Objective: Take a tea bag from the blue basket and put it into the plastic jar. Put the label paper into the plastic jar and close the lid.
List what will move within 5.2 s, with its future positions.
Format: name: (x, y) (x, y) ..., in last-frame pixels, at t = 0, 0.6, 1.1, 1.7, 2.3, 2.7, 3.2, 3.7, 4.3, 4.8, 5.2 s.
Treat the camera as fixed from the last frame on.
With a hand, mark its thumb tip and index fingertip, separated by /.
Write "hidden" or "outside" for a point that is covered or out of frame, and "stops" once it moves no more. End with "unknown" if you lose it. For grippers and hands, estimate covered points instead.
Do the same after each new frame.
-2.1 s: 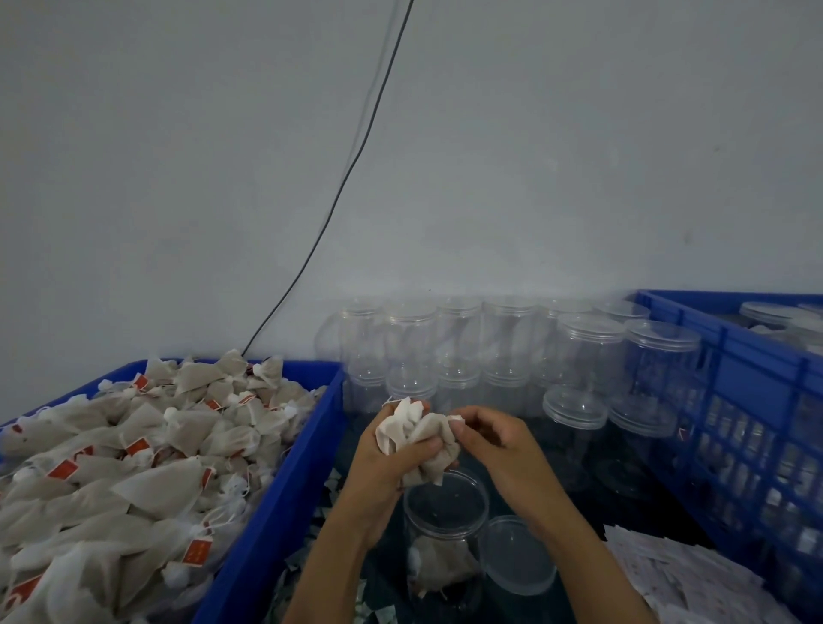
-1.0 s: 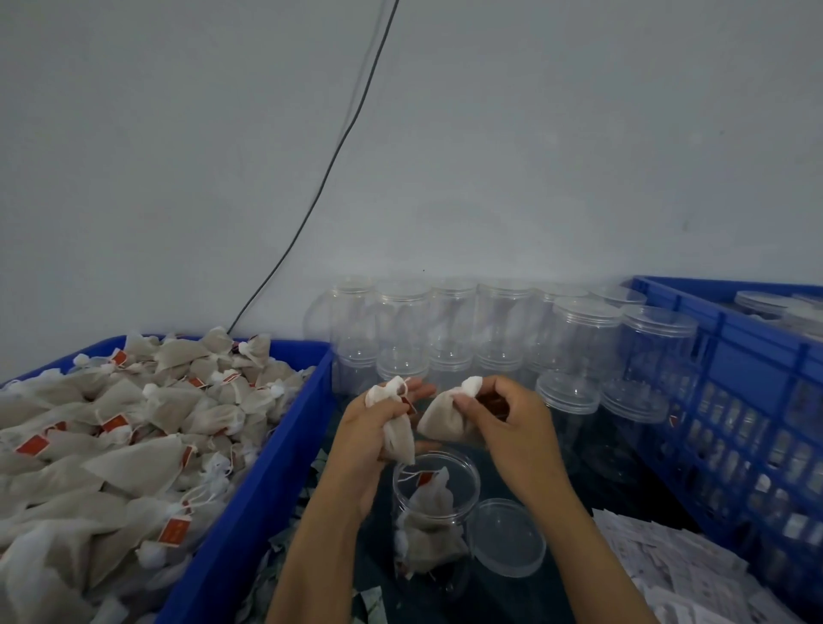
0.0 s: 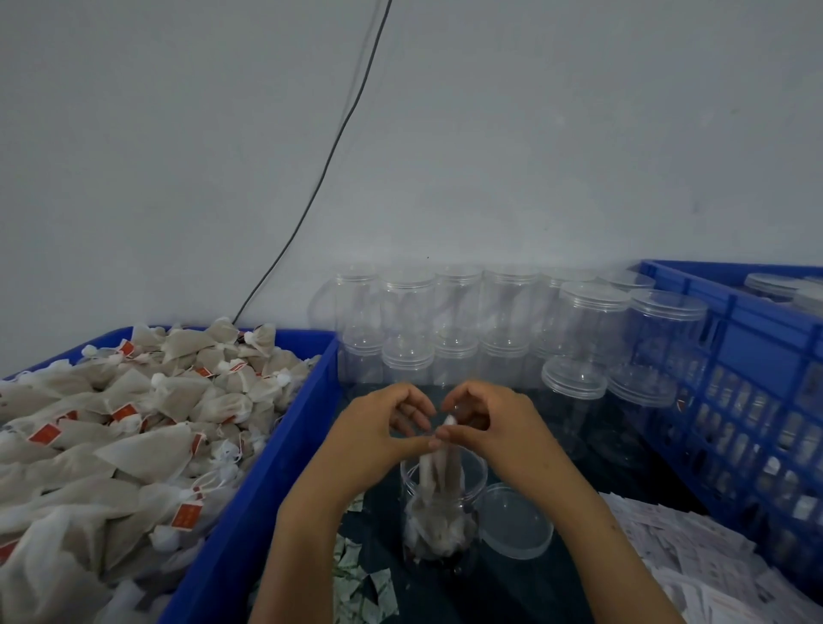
clear plastic jar: (442, 512) (442, 512) (442, 512) (442, 512) (442, 512) (442, 505) (443, 503) (439, 506) (442, 504) (455, 505) (466, 500)
clear round jar lid: (514, 521) (514, 521) (514, 521) (514, 521) (514, 521) (514, 521) (514, 521) (514, 521) (514, 521) (511, 508) (522, 475)
bunch of tea bags: (441, 463) (438, 499) (438, 496) (438, 496) (438, 496) (439, 502) (438, 499) (437, 504) (439, 495) (448, 493) (461, 501)
small green desiccant sachet: hidden hidden hidden (364, 462) (444, 483) (441, 483) (446, 481) (441, 485) (435, 490) (447, 492) (462, 493)
white label paper: hidden hidden hidden hidden (566, 517) (565, 513) (570, 503) (436, 470) (452, 486) (470, 495) hidden
left hand: (444, 442)/(435, 412) (420, 429)/(424, 421) (381, 476)/(377, 466) (365, 461)/(361, 458) (431, 427)/(426, 420) (470, 508)/(417, 420) (480, 543)/(428, 454) (479, 532)/(425, 457) (479, 533)/(425, 459) (492, 546)/(439, 456) (502, 554)/(461, 437)
right hand: (432, 430)/(440, 413) (425, 460)/(431, 487) (506, 431)/(483, 416) (538, 511)/(507, 494) (585, 501)/(576, 477) (540, 505)/(574, 472) (567, 486)/(574, 498) (438, 449)/(446, 446) (489, 485)/(504, 435) (468, 547)/(509, 437) (502, 497)/(513, 431)

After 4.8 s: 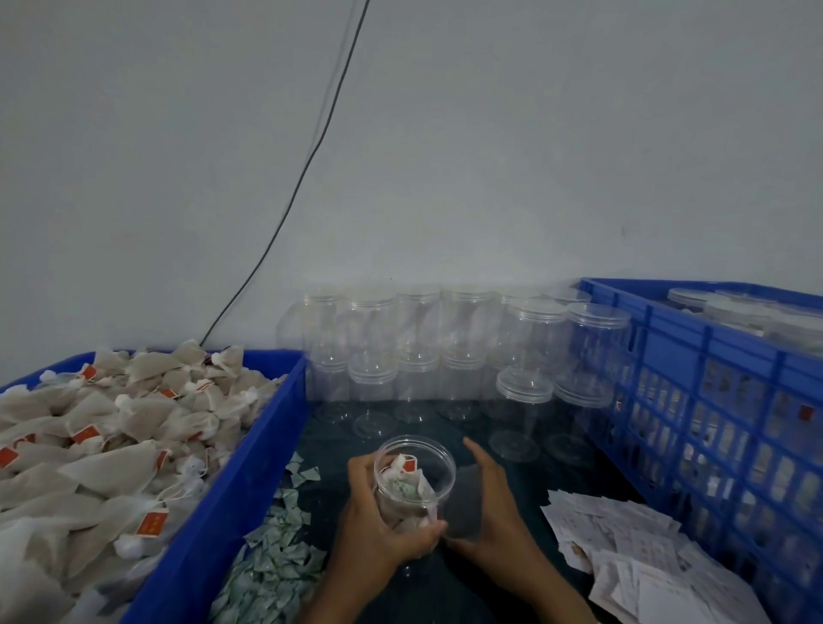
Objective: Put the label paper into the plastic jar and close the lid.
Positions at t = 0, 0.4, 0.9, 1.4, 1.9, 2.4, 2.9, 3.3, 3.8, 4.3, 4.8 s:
clear plastic jar: (413, 502) (423, 495) (439, 506) (442, 501) (430, 485) (441, 465) (481, 377) (639, 278) outside outside outside
clear round jar lid: (464, 502) (467, 464) (467, 484) (463, 473) (455, 456) (457, 429) (492, 339) (663, 226) outside outside outside
bunch of tea bags: (409, 495) (421, 501) (431, 513) (437, 509) (424, 494) (434, 478) (480, 387) (641, 279) outside hidden hidden
left hand: (446, 536)/(398, 458) (456, 544)/(418, 438) (463, 564)/(439, 467) (469, 542)/(440, 457) (452, 536)/(419, 445) (469, 510)/(430, 428) (507, 415)/(445, 357) (655, 328)/(600, 264) outside/(795, 298) outside outside
right hand: (427, 543)/(462, 438) (450, 484)/(461, 427) (440, 511)/(432, 451) (439, 471)/(445, 434) (427, 486)/(461, 412) (431, 449)/(459, 408) (458, 410)/(485, 383) (618, 293)/(653, 270) outside outside outside

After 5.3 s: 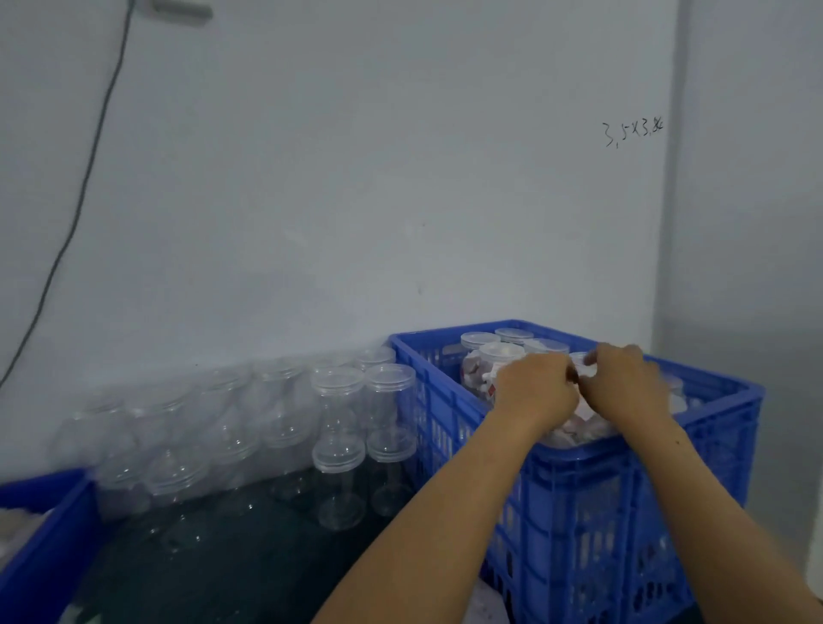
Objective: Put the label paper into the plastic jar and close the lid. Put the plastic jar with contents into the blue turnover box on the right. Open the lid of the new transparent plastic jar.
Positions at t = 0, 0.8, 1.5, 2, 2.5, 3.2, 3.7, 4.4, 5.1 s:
clear plastic jar: (338, 412) (336, 413) (267, 463) (202, 605) outside outside outside outside outside
clear round jar lid: (338, 378) (337, 380) (274, 420) (208, 548) (212, 597) (203, 606) (218, 590) outside outside
left hand: (563, 376)/(577, 372) (330, 456)/(304, 421) (299, 484)/(244, 436) outside/(189, 560) outside/(218, 606) outside/(205, 601) outside/(213, 586) outside/(193, 616) outside/(161, 598)
right hand: (582, 374)/(593, 362) (349, 434)/(360, 406) (321, 429)/(311, 416) (162, 563)/(211, 519) outside/(189, 561) outside/(194, 548) outside/(203, 543) outside/(300, 609) (192, 543)/(148, 545)

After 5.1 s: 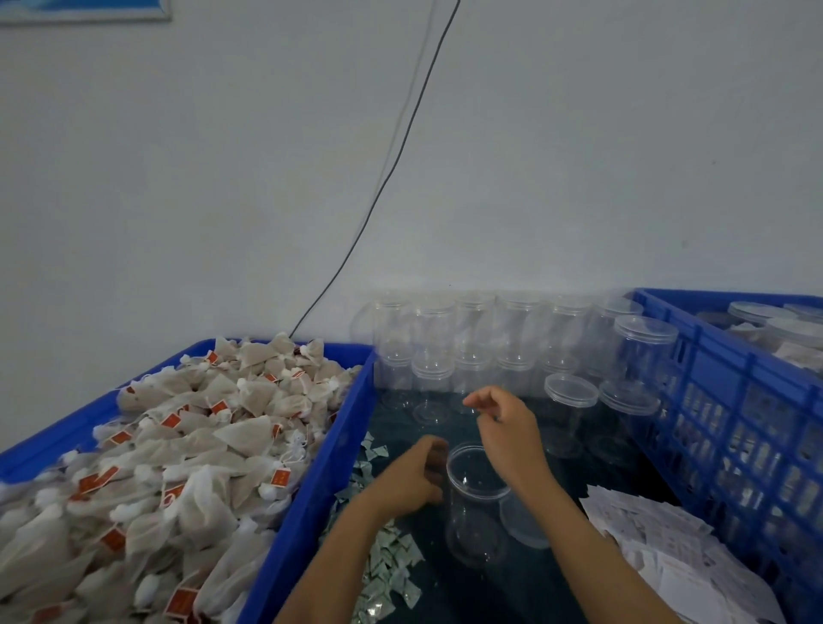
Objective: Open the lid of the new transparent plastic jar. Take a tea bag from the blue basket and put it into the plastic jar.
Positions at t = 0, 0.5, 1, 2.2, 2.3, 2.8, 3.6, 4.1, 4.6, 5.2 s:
bunch of tea bags: hidden hidden hidden (326, 393) (325, 394) (297, 403) (309, 405) (319, 392) (314, 399) (467, 378)
pair of tea bags: hidden hidden hidden hidden hidden hidden hidden (252, 395) (234, 362) (387, 381)
left hand: (441, 496)/(451, 448) (317, 404)/(324, 394) (273, 424)/(261, 413) (297, 432)/(295, 429) (281, 421)/(286, 420) (271, 372)/(266, 371) (281, 444)/(271, 417) (263, 391)/(258, 394) (235, 351)/(243, 350) (398, 358)/(396, 362)
right hand: (484, 417)/(464, 406) (382, 411)/(363, 398) (320, 414)/(305, 397) (327, 376)/(315, 381) (326, 376)/(314, 380) (286, 380)/(275, 384) (320, 376)/(308, 387) (333, 364)/(315, 367) (320, 369)/(303, 375) (472, 338)/(451, 349)

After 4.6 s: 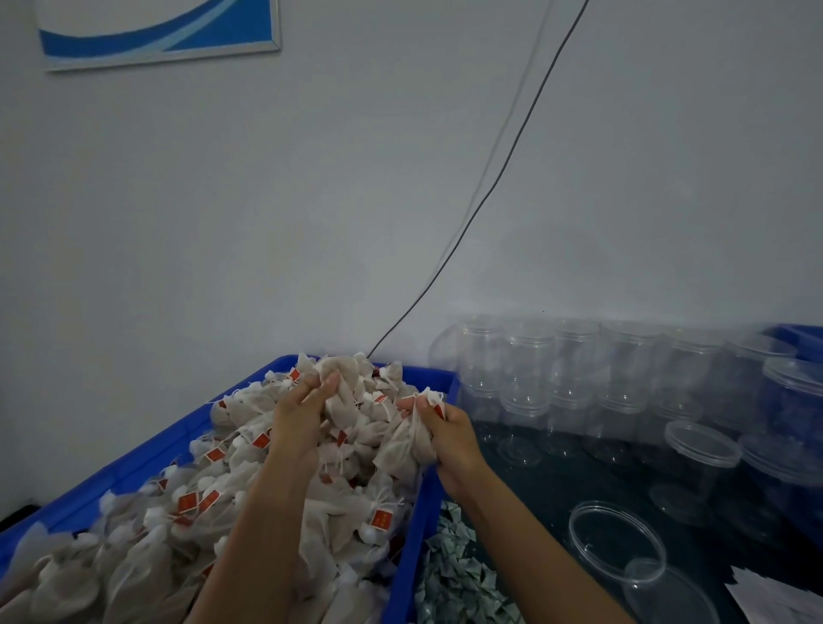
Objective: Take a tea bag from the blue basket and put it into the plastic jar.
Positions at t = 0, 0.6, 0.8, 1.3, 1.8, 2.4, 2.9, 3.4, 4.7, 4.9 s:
bunch of tea bags: (411, 434) (607, 429) (678, 455) (698, 496) (695, 491) (640, 489) (671, 494) (664, 520) (619, 535) (612, 555)
pair of tea bags: (334, 389) (511, 426) (601, 457) (625, 488) (632, 554) (636, 623) stops
left hand: (334, 375)/(339, 375) (514, 397)/(510, 401) (593, 421)/(584, 428) (616, 470)/(604, 471) (638, 526)/(615, 520) (635, 521)/(606, 470) (633, 516)/(607, 473) (625, 511)/(610, 496) (570, 503)/(587, 496) (566, 503)/(584, 499)
right hand: (419, 401)/(399, 406) (610, 381)/(587, 393) (685, 406)/(658, 416) (711, 452)/(682, 460) (711, 444)/(679, 452) (655, 450)/(621, 458) (692, 451)/(651, 453) (650, 478)/(622, 496) (603, 507)/(632, 503) (604, 518)/(603, 507)

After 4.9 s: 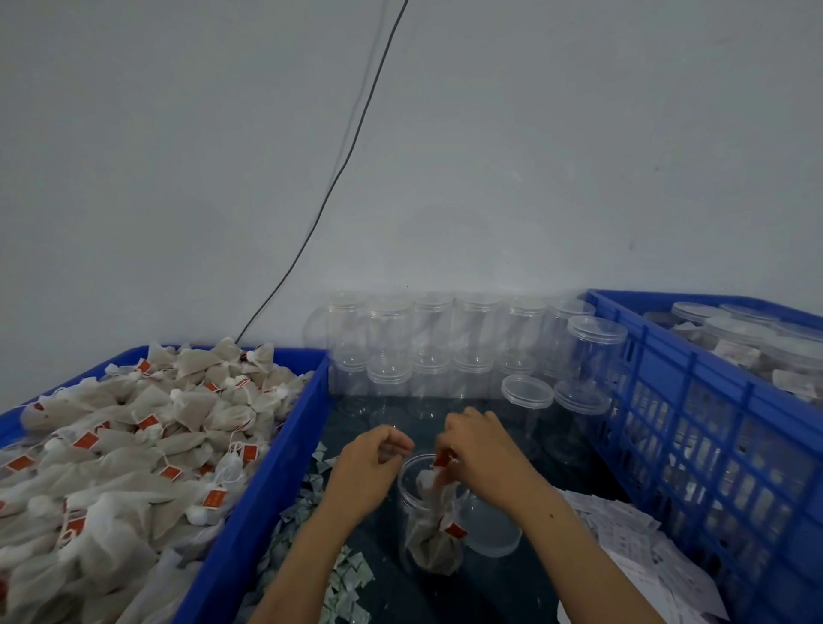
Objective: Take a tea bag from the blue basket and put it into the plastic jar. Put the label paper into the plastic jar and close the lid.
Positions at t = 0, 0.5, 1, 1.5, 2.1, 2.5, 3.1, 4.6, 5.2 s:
bunch of tea bags: (436, 493) (428, 506) (433, 528) stops
small green desiccant sachet: hidden hidden hidden hidden (335, 532) (339, 526) (428, 466) (441, 508) hidden
white label paper: hidden hidden hidden hidden hidden hidden hidden (549, 507) (456, 461)
left hand: (399, 454)/(412, 448) (379, 457)/(395, 450) (366, 469)/(384, 461) (336, 499)/(354, 488) (344, 526)/(343, 514) (351, 518)/(345, 516) (429, 455)/(421, 460) (438, 466)/(448, 452) (442, 465)/(430, 431)
right hand: (429, 462)/(431, 453) (433, 460)/(414, 462) (452, 460)/(417, 461) (438, 530)/(455, 523) (443, 460)/(442, 460) (519, 513)/(500, 508) (514, 573)/(490, 565) (567, 510)/(553, 504) (454, 454)/(448, 445)

